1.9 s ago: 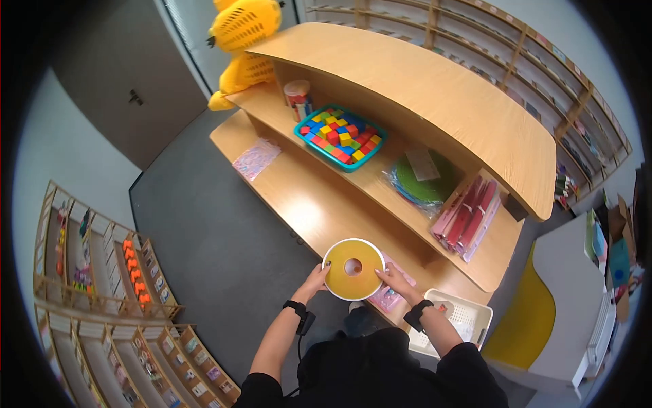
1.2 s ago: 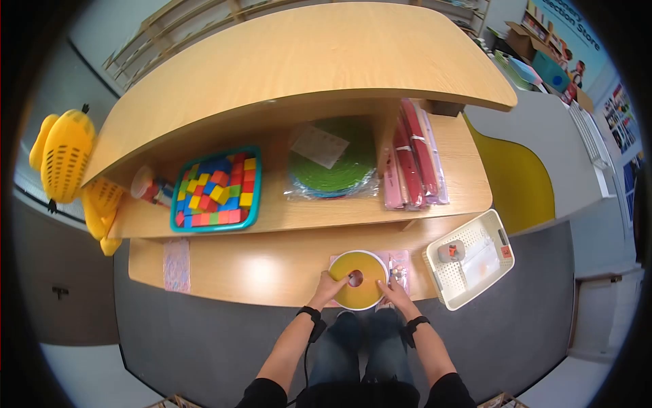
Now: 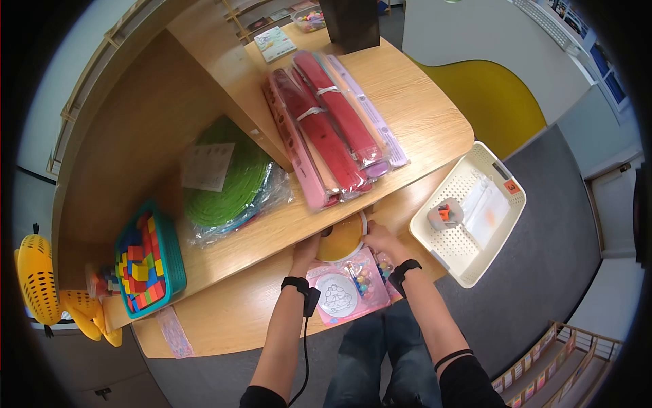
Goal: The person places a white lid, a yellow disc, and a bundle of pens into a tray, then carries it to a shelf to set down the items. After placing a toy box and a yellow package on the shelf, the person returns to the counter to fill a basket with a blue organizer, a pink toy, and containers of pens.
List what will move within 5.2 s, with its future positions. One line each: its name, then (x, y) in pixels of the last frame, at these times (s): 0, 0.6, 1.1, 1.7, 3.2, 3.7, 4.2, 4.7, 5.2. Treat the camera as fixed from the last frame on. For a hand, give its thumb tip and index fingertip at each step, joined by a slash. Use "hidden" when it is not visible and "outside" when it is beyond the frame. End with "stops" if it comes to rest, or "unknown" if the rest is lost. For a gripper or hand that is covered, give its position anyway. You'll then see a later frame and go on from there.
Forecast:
pink painting kit packs: (354, 286) (354, 286) (367, 293) (368, 296) (592, 266) (619, 177) (587, 84) (518, 19) outside
left hand: (321, 228)/(299, 228) (318, 255)/(300, 246) (342, 302)/(325, 270) (334, 302)/(324, 275) (517, 299)/(533, 271) (589, 214)/(595, 180) (554, 95)/(544, 94) (497, 45)/(484, 40) (419, 16)/(409, 16)
right hand: (362, 238)/(365, 230) (373, 245)/(378, 234) (377, 274)/(376, 249) (392, 281)/(386, 261) (555, 263)/(548, 241) (592, 186)/(588, 174) (571, 95)/(563, 88) (497, 29)/(489, 26) (421, 5)/(411, 4)

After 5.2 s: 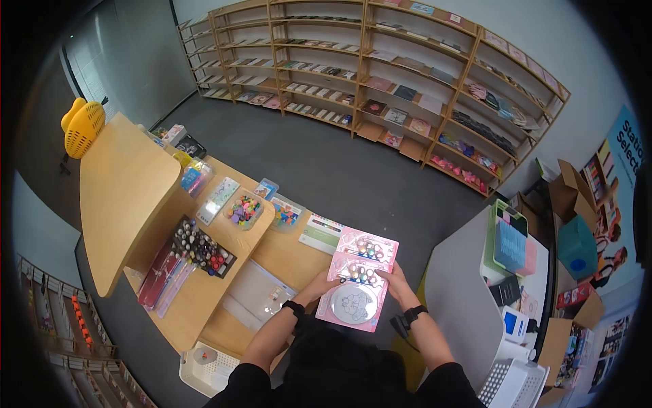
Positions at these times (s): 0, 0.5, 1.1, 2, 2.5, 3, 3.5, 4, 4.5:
pink painting kit packs: (358, 279) (346, 238) (354, 167) (264, 143) (231, 162) (222, 180) stops
small blue crayon case: (266, 190) (266, 190) (266, 190) (266, 190) (258, 191) (256, 196) (244, 192) stops
left hand: (343, 280)/(345, 269) (334, 239)/(333, 232) (346, 168)/(342, 166) (259, 145)/(254, 149) (269, 174)/(257, 181) (266, 181)/(252, 187) (254, 179)/(240, 185) stops
right hand: (376, 270)/(380, 257) (361, 223)/(356, 219) (366, 152)/(360, 151) (267, 126)/(261, 130) (230, 150)/(226, 153) (223, 168)/(222, 168) (227, 164)/(217, 165) (232, 169)/(221, 173) (231, 169)/(220, 174)

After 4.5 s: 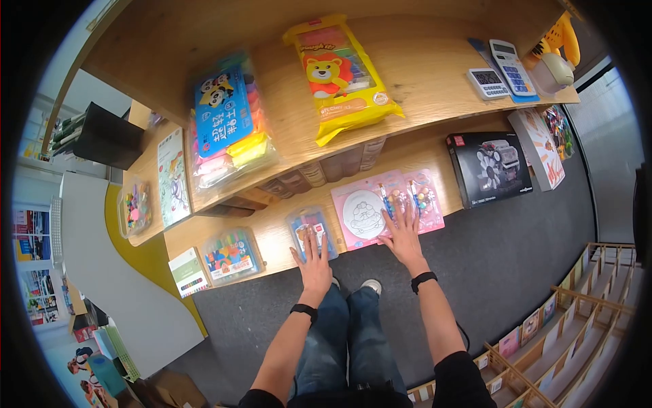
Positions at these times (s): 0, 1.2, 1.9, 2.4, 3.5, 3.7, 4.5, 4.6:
clear case of colorful markers: (230, 255) (250, 254) stops
left hand: (324, 264)/(322, 236) (285, 274)/(261, 253) (219, 292)/(199, 274) (218, 299)/(200, 282) (474, 239)/(481, 210) (484, 223)/(489, 186) (453, 200)/(440, 205) (457, 216)/(447, 219)
right hand: (381, 239)/(383, 213) (318, 275)/(307, 251) (261, 293)/(249, 274) (265, 305)/(257, 284) (534, 316)/(536, 312) (541, 273)/(541, 269) (529, 184)/(528, 189) (531, 193)/(530, 194)

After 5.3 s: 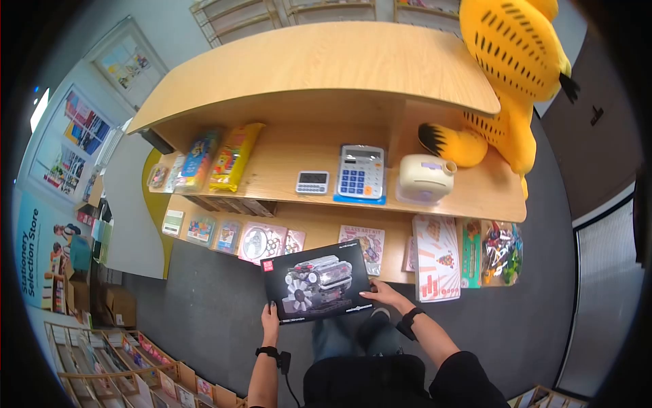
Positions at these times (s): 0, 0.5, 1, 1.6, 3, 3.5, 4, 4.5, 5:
black engine model box: (317, 283) (270, 260) (231, 271) (312, 280) (340, 288) (418, 280) (516, 215) (505, 178) (503, 180)
white and red toy box: (436, 257) (436, 257) (436, 257) (436, 257) (442, 289) (476, 345) (518, 326) (516, 307) (518, 300)
left hand: (274, 303)/(276, 309) (236, 273)/(238, 267) (204, 280)/(211, 281) (269, 264)/(272, 266) (287, 283)/(292, 286) (362, 264)/(361, 260) (487, 206)/(470, 205) (475, 172)/(460, 172) (474, 174)/(458, 170)
right hand: (360, 294)/(363, 285) (315, 277)/(324, 259) (250, 257)/(265, 251) (381, 305)/(375, 310) (455, 323)/(456, 320) (471, 380)/(473, 371) (515, 360)/(514, 354) (523, 339)/(519, 334) (527, 332)/(522, 327)

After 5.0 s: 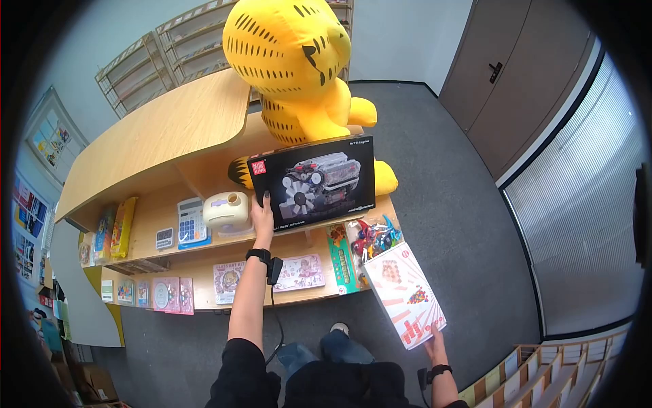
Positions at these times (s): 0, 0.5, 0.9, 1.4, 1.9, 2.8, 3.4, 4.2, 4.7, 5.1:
black engine model box: (312, 184) (313, 183) (313, 183) (311, 182) (311, 182) (311, 182) (316, 180) (296, 287) (262, 337) (252, 348)
white and red toy box: (404, 295) (405, 297) (400, 295) (361, 306) (283, 319) (326, 250) (424, 233) (351, 187) (305, 188) (309, 188)
left hand: (266, 192)/(262, 192) (261, 191)/(258, 190) (279, 223)/(256, 210) (273, 292)/(268, 273) (238, 303)/(244, 276) (301, 274)/(303, 258) (301, 171)/(291, 148) (274, 301)/(255, 284) (254, 351)/(234, 345) (242, 362)/(224, 356)
right hand: (433, 323)/(429, 319) (434, 326)/(432, 320) (431, 323)/(430, 316) (404, 321)/(405, 312) (332, 308)/(339, 283) (366, 299)/(372, 278) (453, 269)/(449, 259) (402, 192)/(400, 169) (355, 182)/(345, 153) (364, 180)/(356, 146)

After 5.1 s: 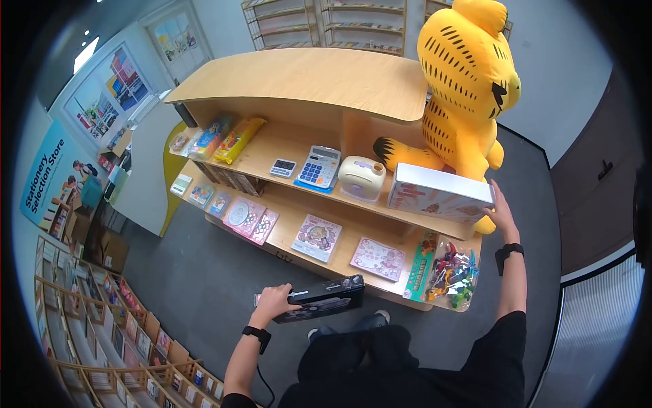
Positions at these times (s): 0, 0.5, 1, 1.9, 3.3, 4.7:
black engine model box: (314, 300) (272, 308) (236, 309) (184, 219) (192, 170) (248, 156)
yellow clay package with lion: (238, 140) (238, 140) (238, 140) (238, 140) (240, 160) (253, 164)
left hand: (300, 307)/(287, 293) (256, 315)/(245, 302) (217, 318)/(205, 307) (150, 219)/(145, 210) (172, 161)/(176, 162) (228, 142)/(222, 145)
right hand: (484, 211)/(491, 181) (392, 276)/(393, 258) (258, 306)/(254, 286) (195, 204)/(197, 197) (225, 176)/(235, 159) (241, 189)/(249, 167)

